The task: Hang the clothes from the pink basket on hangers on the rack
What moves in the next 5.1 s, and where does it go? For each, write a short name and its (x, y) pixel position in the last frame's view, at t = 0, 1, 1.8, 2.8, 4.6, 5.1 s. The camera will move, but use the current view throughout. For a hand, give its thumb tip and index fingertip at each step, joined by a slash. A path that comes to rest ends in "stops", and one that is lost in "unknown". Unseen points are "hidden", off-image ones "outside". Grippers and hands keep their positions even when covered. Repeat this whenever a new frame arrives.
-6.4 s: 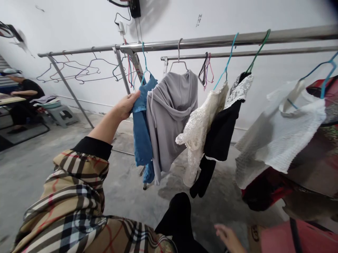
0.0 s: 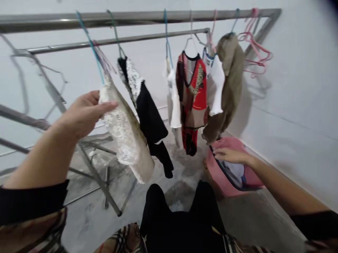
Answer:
cream lace top: (127, 134) hidden (116, 149) (118, 153) (121, 141) (138, 149)
turquoise hanger: (98, 62) (98, 62) (92, 72) (89, 67) (97, 68) (79, 70)
right hand: (214, 157)/(213, 155) (159, 164)/(153, 164) (110, 144)/(108, 117) unknown

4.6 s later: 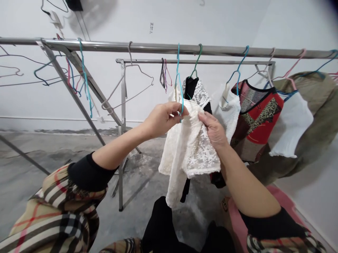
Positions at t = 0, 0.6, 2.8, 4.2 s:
cream lace top: (187, 148) (185, 158) (311, 249) hidden
black dress with white lace collar: (198, 95) (198, 95) (212, 136) (193, 135)
turquoise hanger: (179, 81) (166, 80) (169, 81) (169, 81)
green hanger: (195, 69) (195, 69) (195, 69) (193, 77)
left hand: (181, 117)/(186, 118) (143, 92)/(147, 76) (226, 95)/(212, 97) (192, 111)/(194, 107)
right hand: (198, 111)/(196, 115) (190, 124)/(190, 130) (275, 198)/(267, 185) (216, 151)/(206, 142)

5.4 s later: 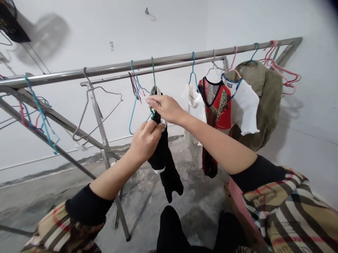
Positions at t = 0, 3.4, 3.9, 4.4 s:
black dress with white lace collar: (161, 155) (174, 151) (177, 152) (175, 140)
green hanger: (154, 88) hidden (126, 74) (122, 69)
right hand: (145, 99)/(145, 103) (179, 136)/(177, 131) (167, 104)/(169, 105) (170, 102)/(171, 104)

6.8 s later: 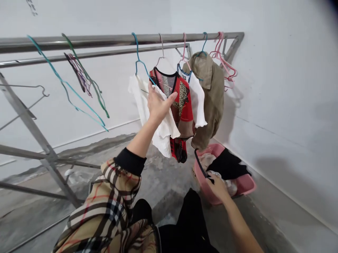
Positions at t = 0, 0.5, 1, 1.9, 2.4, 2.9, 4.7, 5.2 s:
white short-sleeved top: (156, 119) (151, 132) (140, 122) (140, 131) (171, 191) (243, 158) hidden hidden
red patterned top: (180, 109) (180, 109) (180, 109) (180, 109) (180, 109) (170, 118) (216, 169) (227, 166)
left hand: (175, 96)/(156, 82) (134, 85)/(147, 94) (115, 96)/(132, 101) (131, 122)/(132, 125) (192, 185)/(186, 179) (182, 84)/(173, 77) (207, 102)/(199, 90) (204, 78)/(196, 81)
right hand: (208, 179)/(207, 174) (196, 177)/(194, 171) (185, 180)/(183, 174) (182, 184)/(181, 177) (176, 186)/(177, 184) (261, 145)/(261, 140) (232, 152)/(229, 146) unknown

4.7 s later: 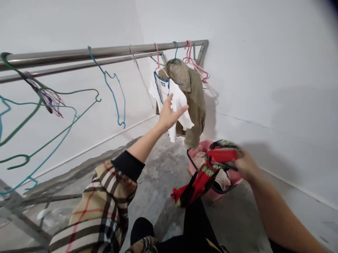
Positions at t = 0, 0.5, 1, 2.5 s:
red patterned top: (209, 172) (218, 165) (224, 161) (224, 161)
white top with blue trim: (173, 105) (176, 106) (171, 104) (218, 150)
left hand: (189, 107)/(179, 96) (182, 84)/(175, 87) (175, 105)/(175, 106) (202, 73)/(179, 70)

